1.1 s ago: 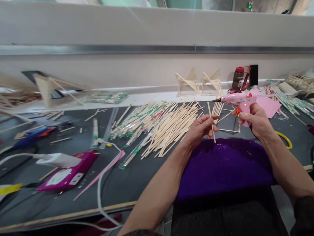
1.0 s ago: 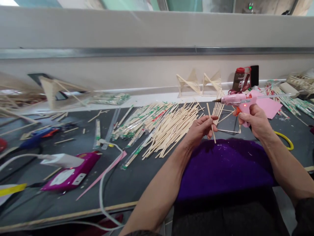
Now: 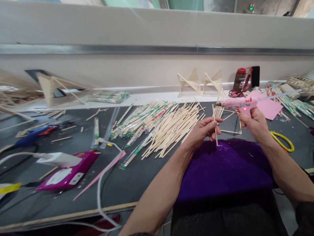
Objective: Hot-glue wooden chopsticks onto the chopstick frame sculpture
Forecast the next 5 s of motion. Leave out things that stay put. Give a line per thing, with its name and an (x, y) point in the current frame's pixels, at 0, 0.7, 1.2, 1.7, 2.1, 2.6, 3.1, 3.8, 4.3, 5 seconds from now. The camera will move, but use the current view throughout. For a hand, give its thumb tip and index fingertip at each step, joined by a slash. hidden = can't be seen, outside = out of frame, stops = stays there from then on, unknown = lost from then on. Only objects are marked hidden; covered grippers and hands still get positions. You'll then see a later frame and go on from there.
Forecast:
pink hot glue gun: (242, 103) (242, 103) (243, 103) (241, 104) (234, 111) (231, 114) stops
single wooden chopstick: (215, 125) (214, 124) (215, 124) (203, 114) (190, 109) stops
left hand: (219, 122)/(222, 123) (218, 121)/(221, 122) (218, 121)/(222, 122) (208, 113)/(210, 111) (194, 104)/(190, 108) stops
right hand: (238, 114)/(241, 116) (238, 115)/(241, 116) (238, 114)/(241, 115) (239, 115)/(241, 117) (235, 121)/(237, 121) (232, 123)/(235, 125) stops

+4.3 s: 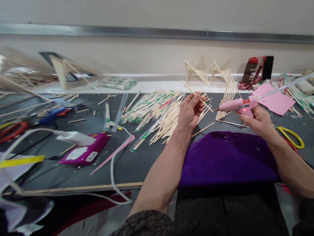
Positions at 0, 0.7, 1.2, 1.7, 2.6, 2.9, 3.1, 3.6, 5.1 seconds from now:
pink hot glue gun: (240, 105) (242, 105) (247, 97) (251, 90) (283, 104) stops
single wooden chopstick: (197, 96) (197, 96) (197, 97) (202, 100) (212, 103) (215, 106) (224, 109) (232, 119) (235, 99)
left hand: (201, 92)/(199, 94) (201, 92)/(199, 94) (201, 90)/(198, 94) (207, 94)/(203, 97) (216, 104)/(214, 103) (221, 107)/(217, 105) (231, 112)/(225, 112) (237, 120)/(231, 124) (234, 95)/(230, 100)
right hand: (240, 116)/(242, 115) (240, 116)/(242, 116) (248, 107)/(246, 107) (257, 113)/(250, 100) (284, 94)/(280, 96) unknown

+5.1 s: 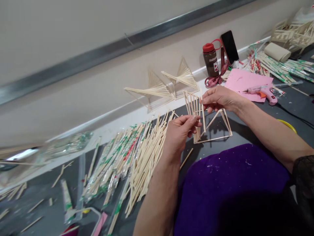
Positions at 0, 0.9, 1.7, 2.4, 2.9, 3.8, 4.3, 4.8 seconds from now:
left hand: (198, 115)/(197, 119) (201, 115)/(201, 120) (199, 124)/(201, 126) (203, 139)/(200, 136) (203, 137)/(200, 135) (202, 136)/(201, 135) (201, 136)/(201, 136) (200, 135)/(199, 139)
right hand: (198, 103)/(203, 104) (198, 103)/(201, 104) (198, 106)/(205, 104) (200, 107)/(205, 105) (198, 111)/(203, 107) (198, 112)/(203, 107) (197, 112)/(202, 107) (198, 112)/(203, 110)

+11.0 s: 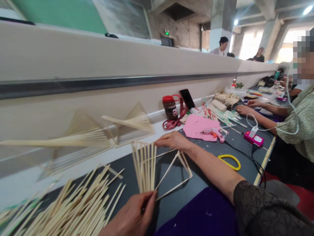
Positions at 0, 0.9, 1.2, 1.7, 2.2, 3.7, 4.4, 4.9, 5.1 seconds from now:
single wooden chopstick: (154, 169) (158, 170) (158, 169) (160, 168) (159, 171) (166, 176) (171, 180) (171, 178) (170, 174)
partly built chopstick frame sculpture: (160, 170) (166, 170) stops
right hand: (157, 144)/(156, 146) (160, 146)/(161, 150) (160, 146)/(160, 149) (161, 147)/(162, 150) (164, 135)/(163, 138) (175, 192)/(175, 190) (168, 191)/(174, 191) (169, 185)/(174, 189) (171, 185)/(174, 189)

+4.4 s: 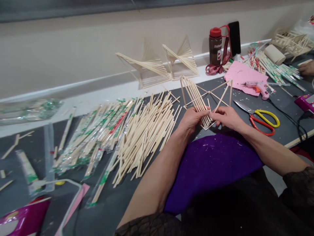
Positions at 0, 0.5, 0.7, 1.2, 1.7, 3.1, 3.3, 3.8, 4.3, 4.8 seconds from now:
single wooden chopstick: (210, 110) (210, 109) (210, 106) (207, 102) stops
left hand: (211, 112)/(210, 110) (209, 111)/(210, 110) (210, 110)/(209, 108) (213, 109)/(209, 105) (211, 102)/(207, 101) stops

